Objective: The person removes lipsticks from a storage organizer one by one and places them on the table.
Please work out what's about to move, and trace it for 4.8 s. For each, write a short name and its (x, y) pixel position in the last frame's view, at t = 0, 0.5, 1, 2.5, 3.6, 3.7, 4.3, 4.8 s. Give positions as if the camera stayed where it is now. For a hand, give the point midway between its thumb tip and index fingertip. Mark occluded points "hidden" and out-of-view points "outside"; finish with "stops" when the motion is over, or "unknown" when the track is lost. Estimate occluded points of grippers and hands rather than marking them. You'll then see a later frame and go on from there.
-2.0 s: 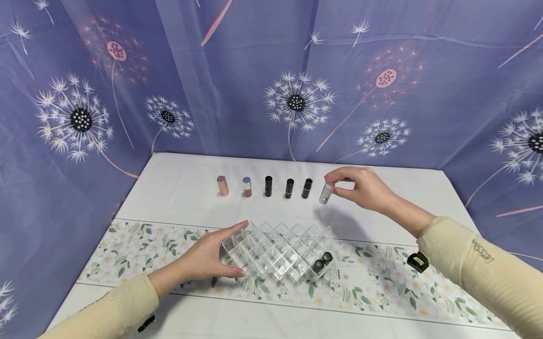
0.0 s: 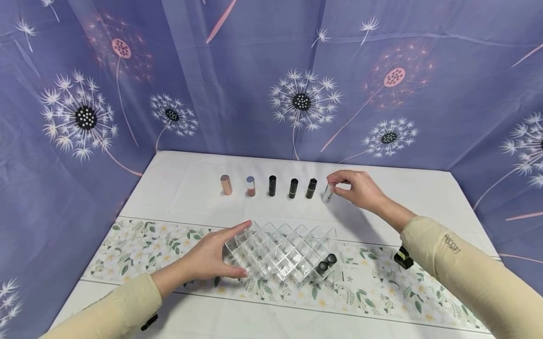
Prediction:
right hand: (333, 185) (333, 185) (336, 186) (328, 210) (325, 231) (326, 232) (326, 232) (325, 237)

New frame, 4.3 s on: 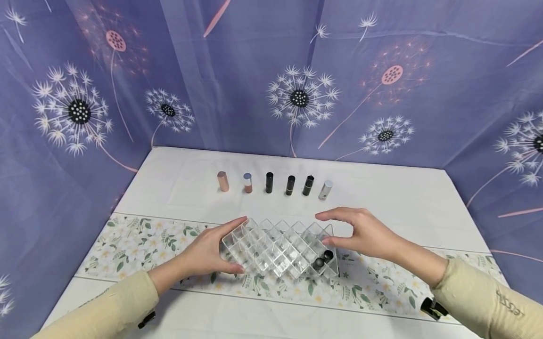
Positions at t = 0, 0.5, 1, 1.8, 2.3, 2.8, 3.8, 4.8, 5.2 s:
black lipstick with gold band: (318, 264) (318, 264) (318, 264) (318, 264) (318, 264) (317, 263) (320, 254) (335, 221) (341, 212)
right hand: (323, 229) (322, 234) (323, 243) (319, 258) (319, 263) (319, 263) (325, 249) (343, 213) (349, 204)

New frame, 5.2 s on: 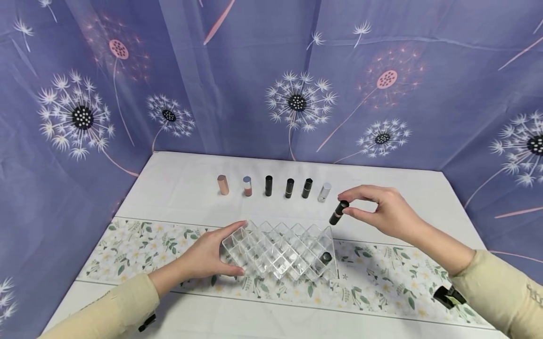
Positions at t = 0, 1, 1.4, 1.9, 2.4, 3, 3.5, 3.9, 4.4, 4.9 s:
black lipstick with gold band: (339, 213) (345, 193) (346, 190) (345, 189) (344, 191) stops
right hand: (346, 205) (352, 185) (351, 183) (351, 182) (349, 184) (347, 185) (348, 187) (350, 189) (349, 189) (344, 192)

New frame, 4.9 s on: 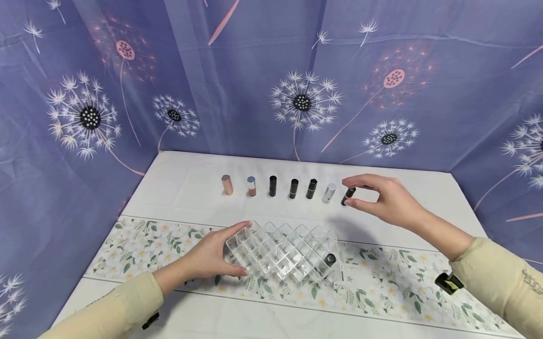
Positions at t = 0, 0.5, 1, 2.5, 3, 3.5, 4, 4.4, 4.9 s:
right hand: (349, 193) (341, 206) (336, 224) (329, 254) (331, 258) (332, 260) (332, 257) (334, 251) (336, 247)

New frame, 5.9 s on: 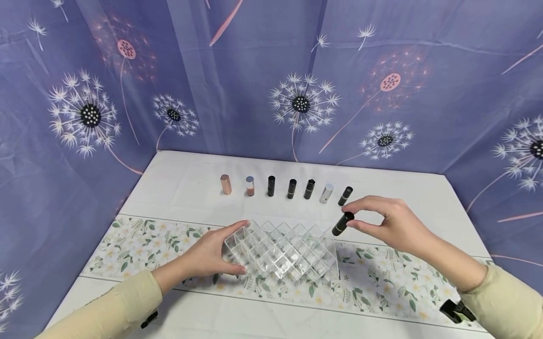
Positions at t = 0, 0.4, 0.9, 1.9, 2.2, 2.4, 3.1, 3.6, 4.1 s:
black lipstick with gold band: (343, 224) (350, 215) (359, 206) (365, 197) stops
right hand: (351, 218) (359, 209) (367, 201) (370, 190) stops

